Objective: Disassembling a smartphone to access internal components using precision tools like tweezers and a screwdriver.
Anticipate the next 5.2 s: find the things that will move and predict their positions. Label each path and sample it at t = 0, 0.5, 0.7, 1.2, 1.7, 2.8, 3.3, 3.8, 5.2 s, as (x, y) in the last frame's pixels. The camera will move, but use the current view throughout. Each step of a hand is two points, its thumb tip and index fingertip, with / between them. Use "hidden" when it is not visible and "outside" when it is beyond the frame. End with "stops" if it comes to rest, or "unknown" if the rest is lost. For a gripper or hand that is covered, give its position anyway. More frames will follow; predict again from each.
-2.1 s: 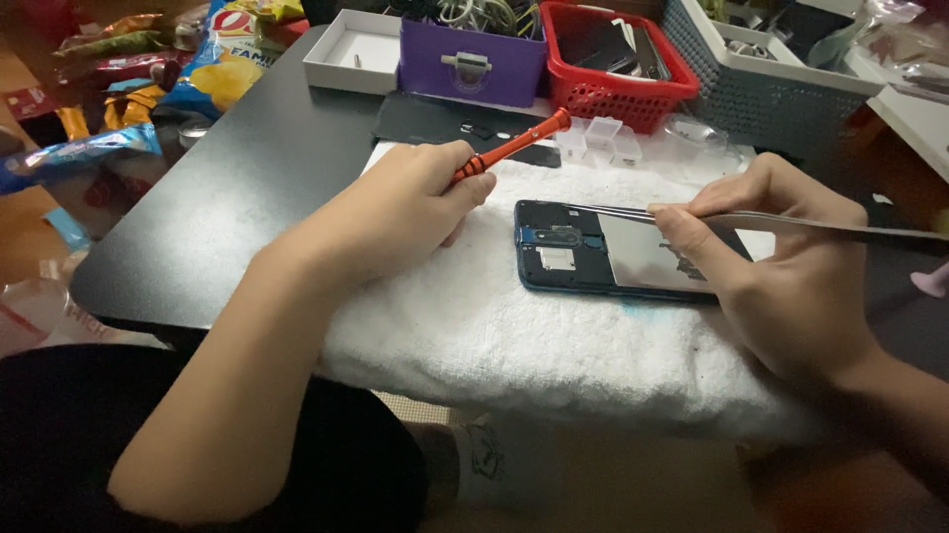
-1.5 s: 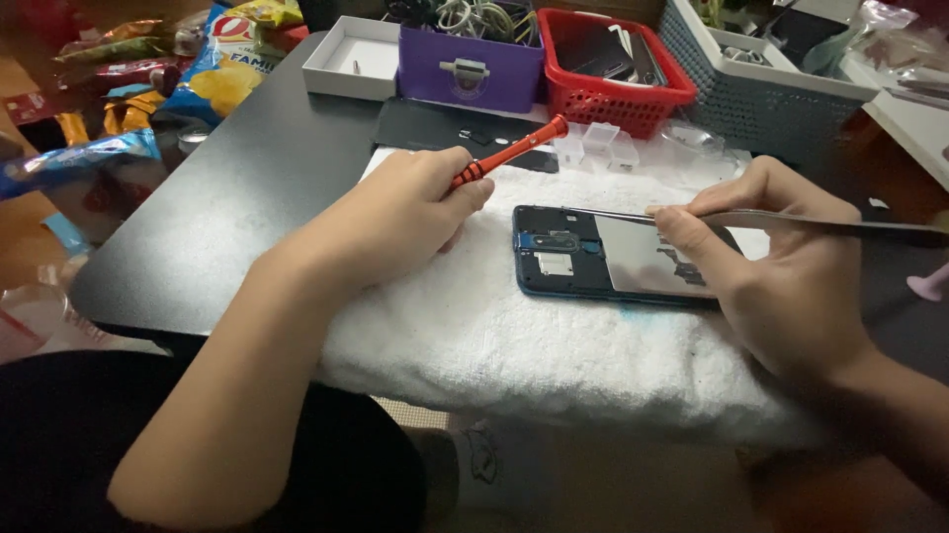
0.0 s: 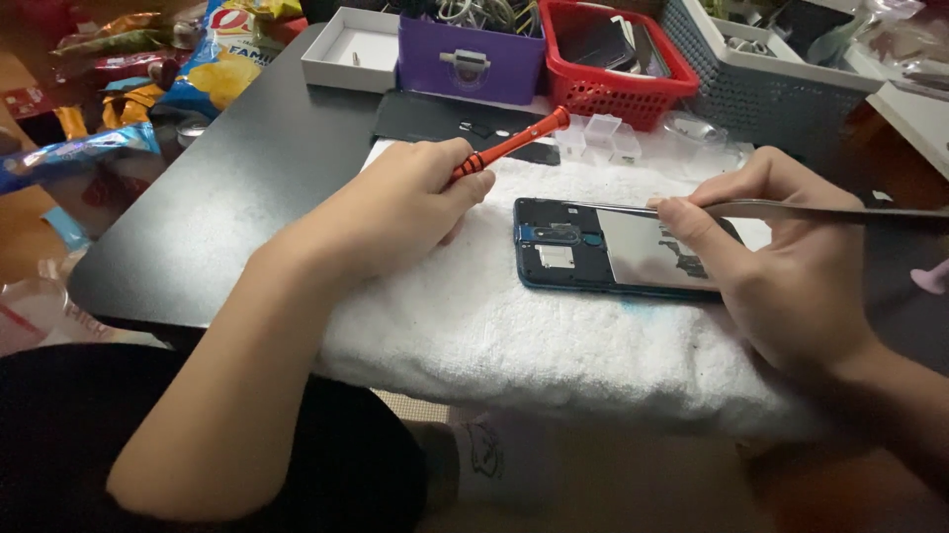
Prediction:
red precision screwdriver: (500, 150) (497, 156) (494, 171) (493, 189) stops
long metal tweezers: (758, 209) (762, 211) (780, 194) (882, 99) (917, 141) (882, 42) (862, 48) (859, 56) (863, 56)
left hand: (487, 173)/(452, 211) (486, 175)/(444, 210) (483, 185)/(475, 208) (630, 366)/(716, 238) (684, 264)/(736, 179) (510, 97)/(502, 103) (444, 159)/(447, 189) stops
right hand: (662, 201)/(691, 220) (662, 203)/(692, 227) (704, 175)/(739, 202) (815, 67)/(859, 93) (826, 123)/(824, 140) (819, 55)/(834, 58) (799, 56)/(821, 61) (793, 63)/(820, 60) (798, 66)/(815, 70)

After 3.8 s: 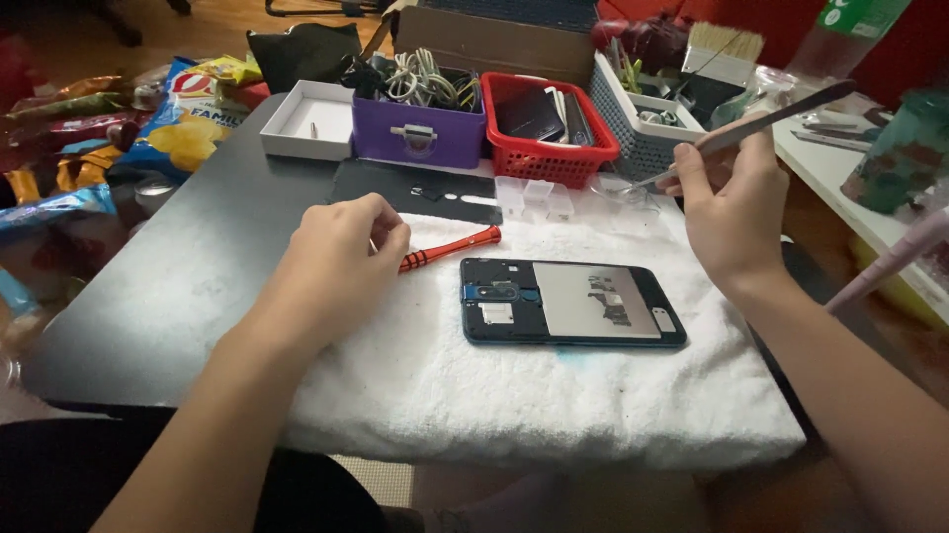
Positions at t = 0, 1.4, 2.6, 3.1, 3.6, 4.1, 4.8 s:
long metal tweezers: (727, 139) (730, 139) (647, 217) (590, 226) (583, 244) (562, 251) (576, 234)
opened smartphone: (569, 302) (569, 302) (555, 294) (538, 283) stops
left hand: (396, 231)/(402, 250) (393, 231)/(403, 256) (509, 354)/(466, 271) (470, 340)/(449, 251) (447, 338)/(445, 251) stops
right hand: (680, 143)/(699, 141) (685, 144)/(698, 147) (637, 203)/(624, 216) (565, 217)/(561, 231) (561, 232)/(565, 262) (537, 239)/(542, 267) (566, 214)/(564, 238)

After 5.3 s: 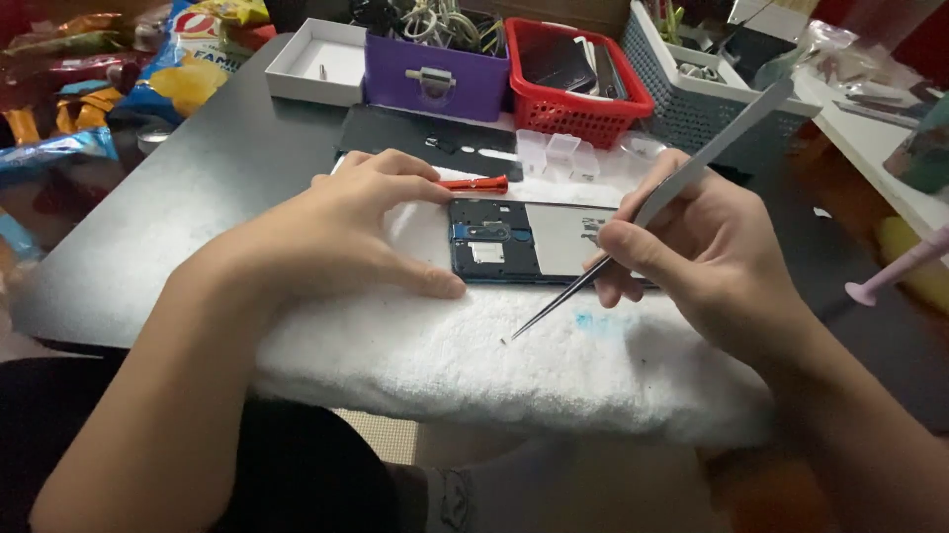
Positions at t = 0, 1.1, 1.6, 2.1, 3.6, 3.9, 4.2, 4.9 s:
long metal tweezers: (648, 210) (652, 204) (649, 202) (651, 200) (661, 195) (659, 213) (649, 211) (662, 214)
tiny screw: (503, 342) (503, 342) (503, 342) (503, 339) (481, 241) hidden hidden hidden
right hand: (604, 239)/(617, 232) (601, 248)/(613, 230) (585, 257)/(595, 237) (583, 259)/(597, 239) (586, 220)/(618, 217) (577, 231)/(606, 234) (571, 234)/(590, 232) (587, 225)/(614, 220)

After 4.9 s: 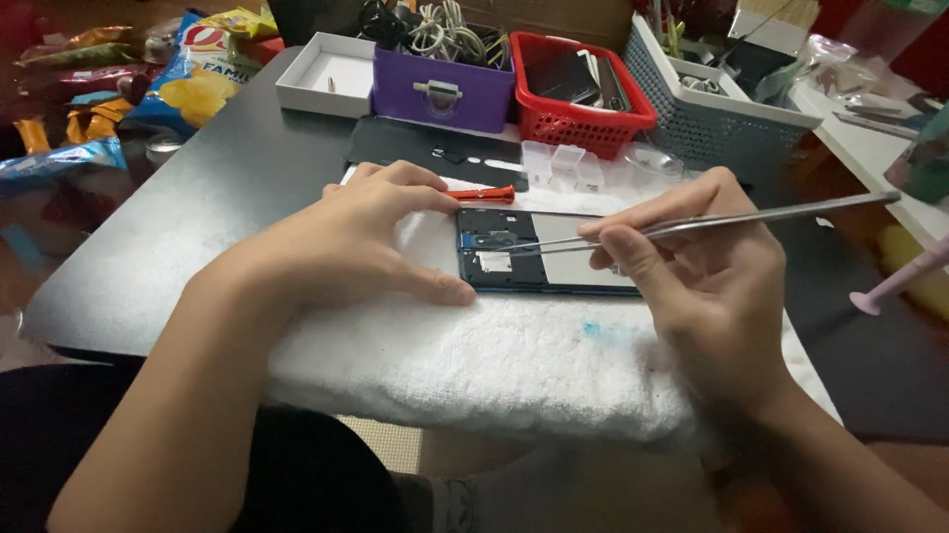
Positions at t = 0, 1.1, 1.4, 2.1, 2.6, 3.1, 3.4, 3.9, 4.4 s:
long metal tweezers: (675, 225) (654, 226) (659, 226) (657, 234) (661, 237) (658, 245) stops
right hand: (600, 235)/(627, 230) (581, 240)/(602, 244) (592, 236)/(613, 241) (577, 250)/(602, 255) (579, 255)/(601, 256) (570, 265)/(594, 260) stops

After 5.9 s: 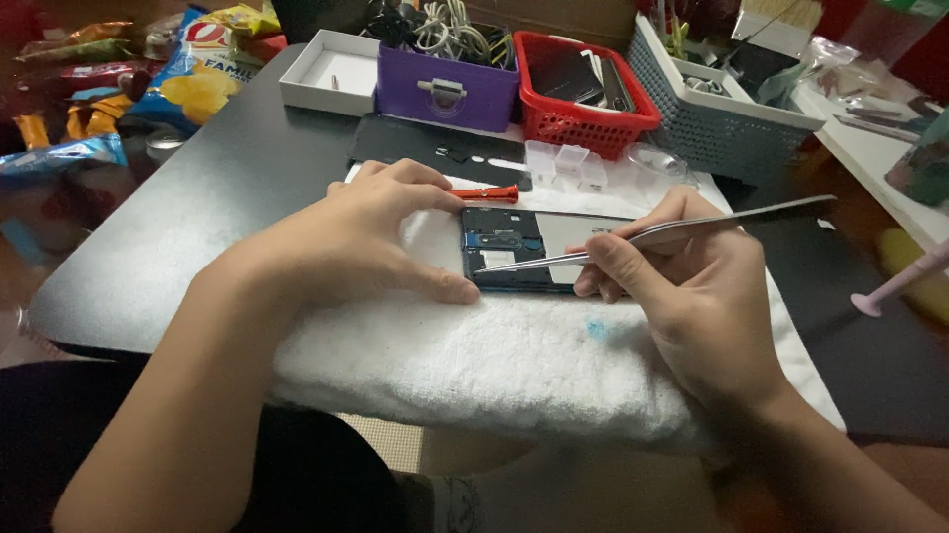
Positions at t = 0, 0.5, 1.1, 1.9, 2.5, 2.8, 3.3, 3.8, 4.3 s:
long metal tweezers: (655, 232) (701, 207) (691, 210) (690, 202) (712, 201) (699, 206) (674, 135) (636, 117) (643, 112)
left hand: (471, 305)/(466, 224) (476, 301)/(464, 223) (471, 302)/(462, 223) (473, 301)/(465, 222) (475, 302)/(464, 225) (474, 302)/(464, 221) (469, 302)/(461, 228) (475, 300)/(465, 222) (476, 284)/(471, 213)
right hand: (590, 240)/(615, 252) (643, 207)/(655, 224) (626, 225)/(649, 221) (626, 219)/(648, 222) (628, 224)/(653, 215) (620, 227)/(651, 217) (606, 180)/(630, 167) (614, 128)/(608, 137) (618, 128)/(611, 121)

